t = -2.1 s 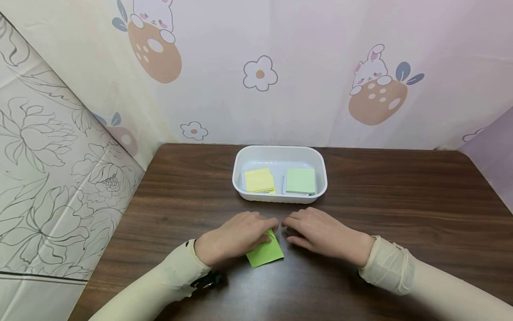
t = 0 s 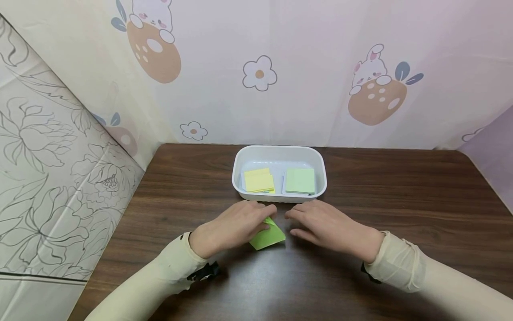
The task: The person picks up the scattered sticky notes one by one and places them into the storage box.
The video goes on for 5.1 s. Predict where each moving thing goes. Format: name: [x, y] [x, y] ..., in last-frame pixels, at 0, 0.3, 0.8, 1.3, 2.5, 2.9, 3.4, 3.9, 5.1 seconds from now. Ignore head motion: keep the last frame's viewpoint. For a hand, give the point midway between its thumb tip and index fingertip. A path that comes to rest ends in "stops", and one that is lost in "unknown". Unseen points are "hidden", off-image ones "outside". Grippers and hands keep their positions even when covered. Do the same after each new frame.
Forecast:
bright green sticky note pad: [265, 233] [265, 231] [266, 227] [266, 225] [264, 216] [264, 214] [263, 210] [262, 205] [259, 193]
left hand: [278, 227] [278, 226] [276, 221] [276, 217] [274, 208] [272, 207] [271, 203] [268, 198] [265, 185]
right hand: [297, 227] [298, 225] [298, 224] [299, 224] [299, 220] [299, 218] [300, 218] [300, 216] [299, 211]

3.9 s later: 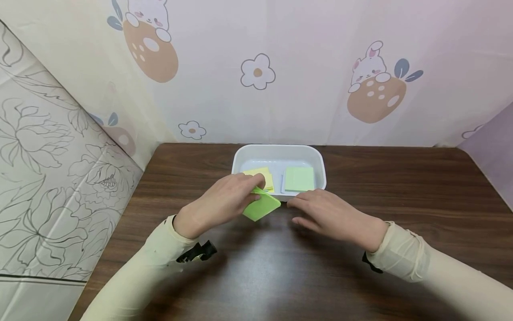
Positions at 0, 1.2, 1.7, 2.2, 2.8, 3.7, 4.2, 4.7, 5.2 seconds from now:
bright green sticky note pad: [261, 204] [258, 192] [256, 187] [255, 183] [255, 180] [257, 172] stops
left hand: [267, 197] [263, 184] [262, 180] [260, 174] [260, 171] [262, 163] stops
right hand: [299, 215] [298, 210] [299, 209] [300, 208] [300, 201] [303, 189] [306, 188] stops

